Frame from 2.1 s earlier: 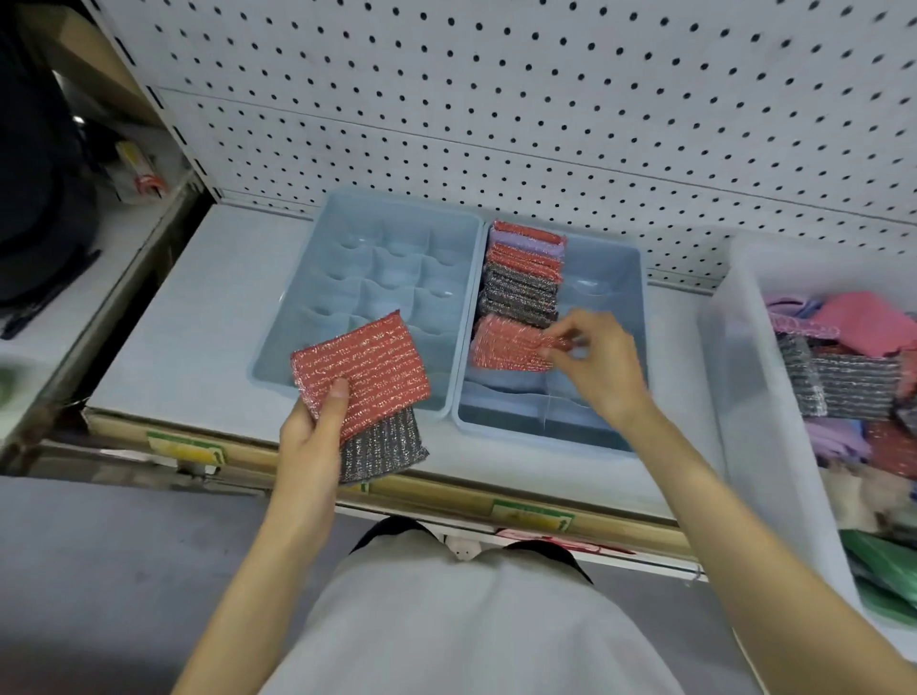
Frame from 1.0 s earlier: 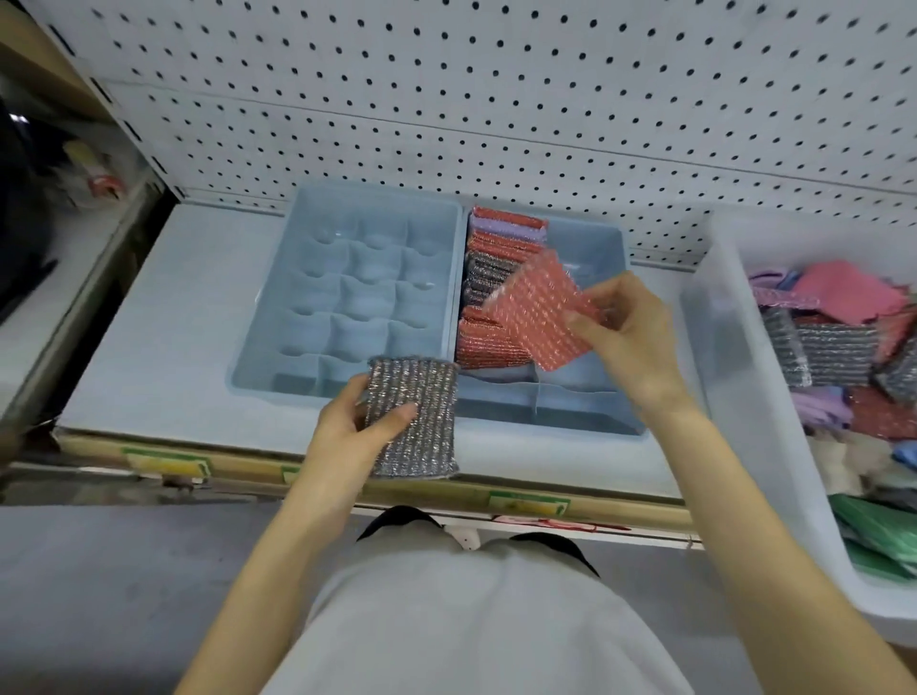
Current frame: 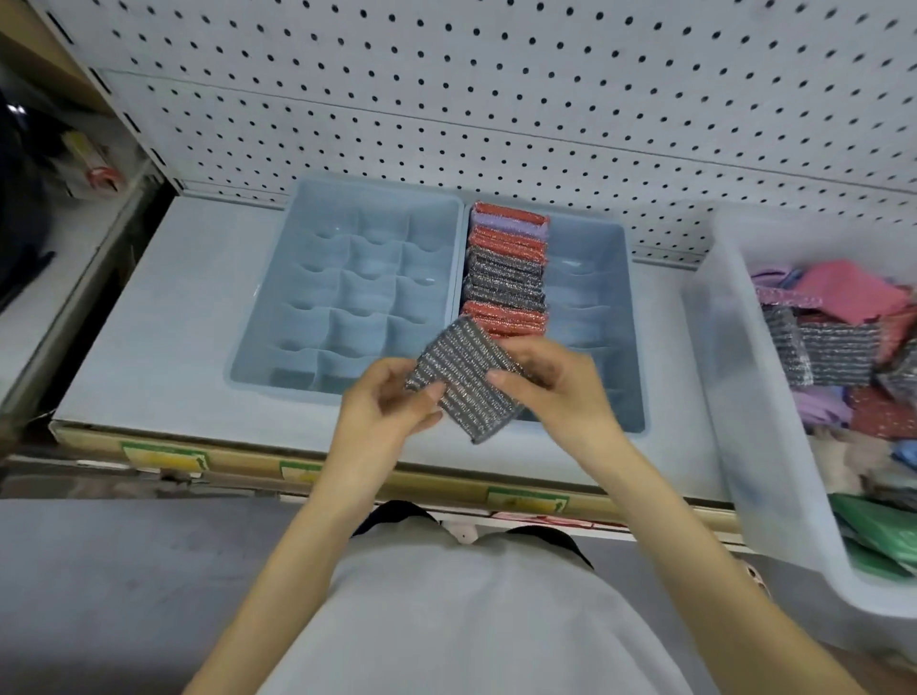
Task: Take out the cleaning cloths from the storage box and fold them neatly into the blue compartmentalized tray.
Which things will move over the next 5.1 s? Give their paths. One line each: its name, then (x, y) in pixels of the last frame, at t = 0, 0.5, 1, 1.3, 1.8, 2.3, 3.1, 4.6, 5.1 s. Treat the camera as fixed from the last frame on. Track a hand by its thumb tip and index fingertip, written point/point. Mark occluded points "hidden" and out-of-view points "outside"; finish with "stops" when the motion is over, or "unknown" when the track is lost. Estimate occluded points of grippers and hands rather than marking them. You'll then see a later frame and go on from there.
gray glitter scouring cloth: (467, 378) (486, 357) (485, 356) (491, 355) (487, 361) stops
gray glitter scouring cloth: (901, 377) (901, 377) (901, 377) (901, 377) (901, 377) (901, 377) (901, 377) (870, 337) (886, 360)
red glitter scouring cloth: hidden hidden hidden hidden hidden hidden outside (894, 300) outside
left hand: (436, 384)/(431, 373) (449, 409)/(454, 368) (446, 404)/(457, 367) (446, 404)/(457, 366) (446, 405)/(457, 366) (445, 407)/(457, 365) (765, 416)/(738, 379) (894, 392)/(803, 326) (879, 392)/(794, 330)
right hand: (487, 377)/(486, 352) (515, 358)/(505, 343) (503, 353)/(500, 335) (519, 346)/(511, 331) (511, 360)/(505, 348) (523, 378)/(501, 351) (798, 379)/(796, 362) (899, 348)/(847, 276) (909, 369)/(892, 302)

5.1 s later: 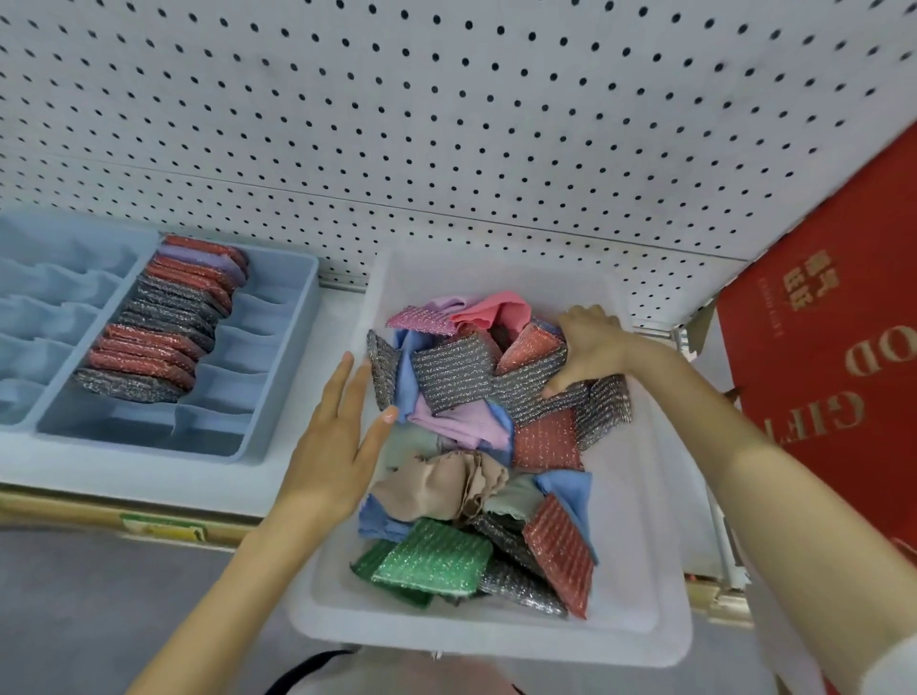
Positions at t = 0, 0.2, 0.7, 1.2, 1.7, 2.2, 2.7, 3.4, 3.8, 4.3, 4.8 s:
gray glitter scouring cloth: (537, 387) (542, 378) (400, 361) (52, 337) (78, 357) (106, 399) (111, 397) (118, 395) stops
red glitter scouring cloth: (527, 348) (544, 332) (443, 332) (64, 298) outside outside outside (78, 408) (116, 416) stops
green glitter scouring cloth: hidden hidden (402, 454) (84, 433) outside outside outside outside outside (27, 407) (83, 417)
red glitter scouring cloth: hidden hidden (431, 479) (88, 453) outside outside outside outside outside outside outside
blue glitter scouring cloth: hidden hidden (335, 397) hidden hidden hidden hidden hidden hidden hidden outside
left hand: (392, 413)/(369, 354) (383, 398)/(354, 350) (400, 444)/(359, 349) (25, 374)/(80, 337) outside outside outside outside outside outside outside
right hand: (543, 395)/(555, 331) (548, 391)/(548, 330) (419, 361)/(424, 338) (79, 319)/(99, 313) (109, 349)/(105, 336) (135, 413)/(130, 399) outside (101, 410)/(82, 401) (53, 374)/(39, 371) (17, 412)/(41, 401) (90, 427)/(78, 404)

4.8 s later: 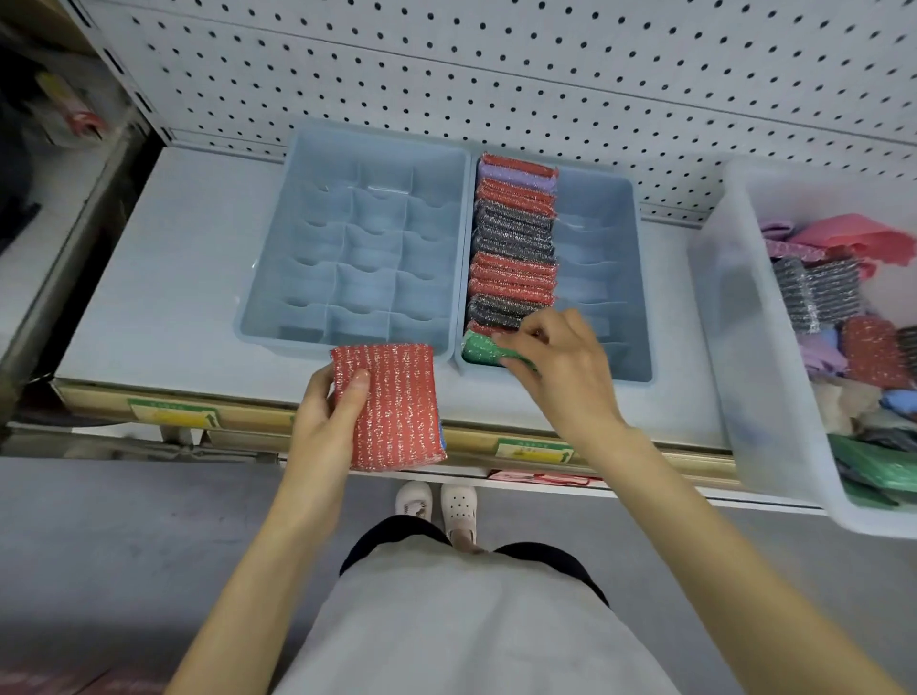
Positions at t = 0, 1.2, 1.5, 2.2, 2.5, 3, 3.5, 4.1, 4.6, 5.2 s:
green glitter scouring cloth: (489, 348) (512, 358) (527, 358) stops
red glitter scouring cloth: (388, 406) (440, 355) (571, 259) (619, 176) (590, 177) (574, 192) (573, 188) (584, 182) stops
blue glitter scouring cloth: (443, 437) (494, 390) (528, 215) (542, 215) (527, 237) (522, 238) (523, 240) (571, 212) (570, 210) (587, 206)
left hand: (361, 369)/(364, 354) (418, 315)/(421, 303) (569, 209)/(558, 201) (515, 201)/(523, 188) (500, 227)/(508, 215) (496, 230)/(503, 219) (497, 229)/(503, 221) (544, 212)/(554, 197) (543, 265)/(518, 238) (633, 229)/(588, 201)
right hand: (511, 357)/(504, 335) (531, 346)/(499, 342) (590, 245)/(601, 216) (640, 169)/(644, 165) (616, 183)/(617, 169) (625, 212)/(607, 186) (640, 213)/(607, 184) (583, 211)/(583, 166) (608, 228)/(593, 209) (695, 174)/(672, 157)

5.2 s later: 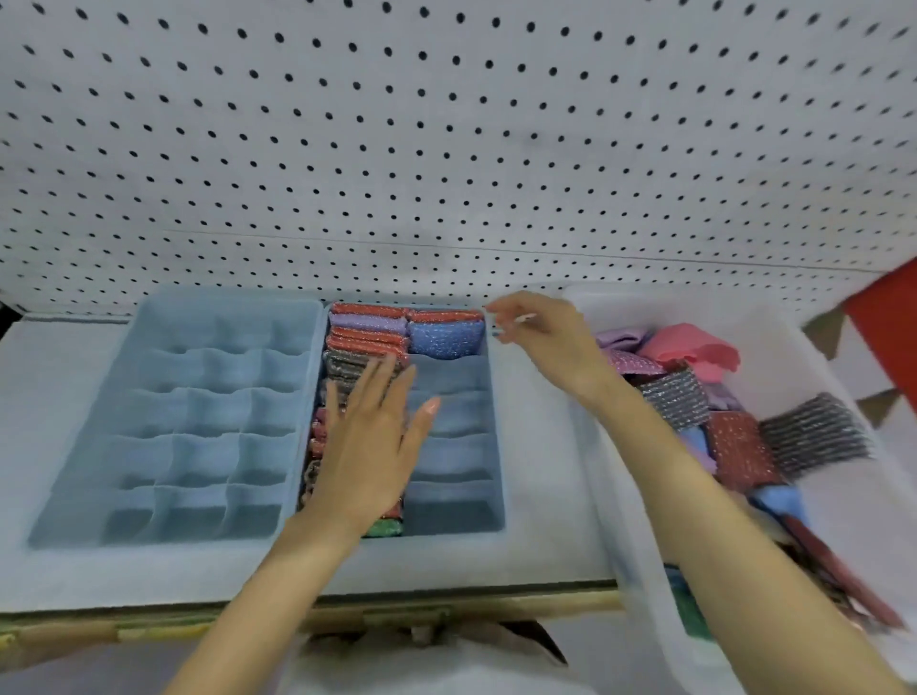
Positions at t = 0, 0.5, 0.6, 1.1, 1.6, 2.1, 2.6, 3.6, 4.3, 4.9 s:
pink glitter scouring cloth: (632, 363) (632, 363) (632, 363) (632, 363) (632, 363) (632, 363) (603, 376) (433, 343) stops
gray glitter scouring cloth: (631, 423) (631, 423) (623, 426) (661, 421) (731, 463) (844, 550) (642, 553) (330, 450) (346, 435) (337, 447)
gray glitter scouring cloth: (673, 400) (673, 400) (673, 400) (644, 390) (704, 411) (788, 472) (569, 520) (301, 408) (315, 398) (298, 411)
red glitter scouring cloth: hidden hidden hidden (660, 367) (725, 386) (839, 448) (605, 472) (300, 380) (321, 367) (310, 377)
gray glitter scouring cloth: hidden hidden hidden hidden hidden hidden hidden (249, 417) (270, 395) (262, 393)
left hand: (436, 397)/(415, 357) (650, 510)/(619, 458) (650, 489)/(621, 449) (668, 497)/(626, 464) (753, 480)/(685, 446) (881, 537)/(761, 463) (650, 565)/(582, 523) (312, 443)/(285, 417) (329, 428)/(299, 407) (324, 438)/(281, 412)
right hand: (510, 324)/(483, 312) (636, 425)/(640, 407) (624, 415)/(622, 403) (670, 442)/(685, 392) (726, 433)/(718, 410) (828, 488)/(831, 451) (613, 379)/(618, 369) (486, 361)/(465, 348) (462, 339)/(446, 330) (460, 341)/(455, 341)

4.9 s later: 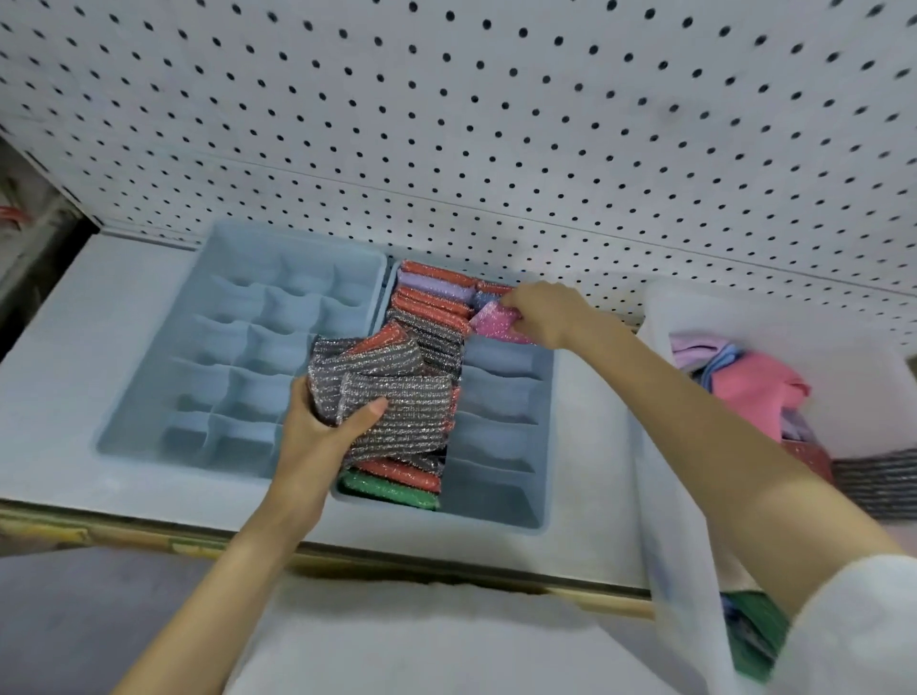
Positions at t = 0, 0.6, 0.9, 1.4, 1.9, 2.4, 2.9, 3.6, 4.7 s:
pink glitter scouring cloth: (497, 322) (492, 306) (490, 305) (486, 309) (484, 304) (497, 306) (508, 305) (486, 295) (486, 295)
gray glitter scouring cloth: (397, 414) (455, 396) (449, 393) (442, 393) (445, 394) (443, 388) (443, 379) (519, 316) (479, 325)
gray glitter scouring cloth: (361, 371) (428, 345) (421, 341) (416, 342) (424, 343) (419, 335) (422, 325) (376, 356) (417, 374)
red glitter scouring cloth: (378, 340) (447, 327) (438, 329) (433, 328) (432, 326) (429, 324) (428, 313) (373, 314) (431, 332)
gray glitter scouring cloth: (331, 350) (399, 334) (392, 333) (385, 336) (384, 335) (381, 334) (378, 328) (323, 325) (382, 328)
left hand: (390, 407)/(343, 369) (456, 394)/(410, 352) (450, 393)/(406, 358) (435, 395)/(399, 359) (437, 395)/(401, 357) (428, 392)/(399, 354) (427, 374)/(399, 351) (343, 348)/(347, 338) (412, 362)/(401, 341)
right hand: (526, 320)/(521, 320) (526, 306)/(510, 299) (511, 322)/(507, 299) (517, 324)/(509, 314) (487, 318)/(495, 303) (523, 315)/(516, 309) (529, 306)/(513, 298) (525, 335)/(530, 288) (436, 378)/(451, 330)

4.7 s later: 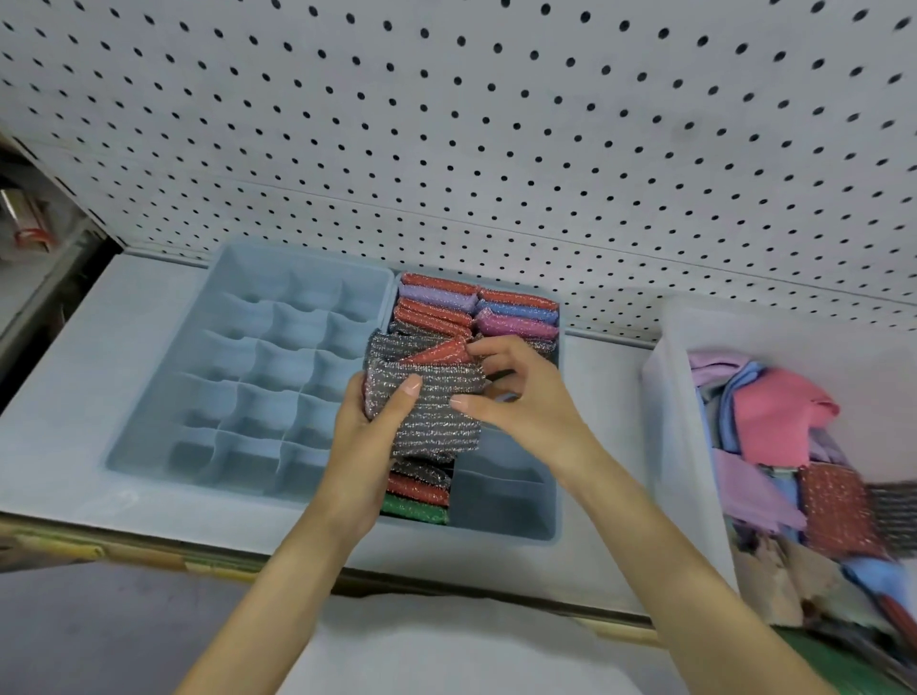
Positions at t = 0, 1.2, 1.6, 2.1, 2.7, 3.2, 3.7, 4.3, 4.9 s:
gray glitter scouring cloth: (426, 407) (528, 356) (506, 362) stops
red glitter scouring cloth: (443, 353) (402, 395) (403, 398) (412, 401) (438, 451) (527, 358) (503, 365) (496, 367) (492, 368)
gray glitter scouring cloth: (393, 348) (369, 355) (369, 361) (379, 359) (410, 392) (402, 406) stops
left hand: (422, 383)/(412, 360) (384, 392)/(376, 370) (382, 399)/(362, 368) (396, 401)/(381, 370) (426, 392)/(441, 397) (373, 388)/(393, 389) (380, 390)/(403, 395) (378, 390)/(400, 398) (380, 387)/(401, 389)
right hand: (447, 400)/(462, 351) (546, 358)/(538, 331) (529, 369)/(534, 356) (525, 327)/(522, 324) (449, 446)/(456, 411) (545, 365)/(549, 347) (548, 377)/(537, 372) (524, 370)/(507, 359) (525, 374)/(496, 361)

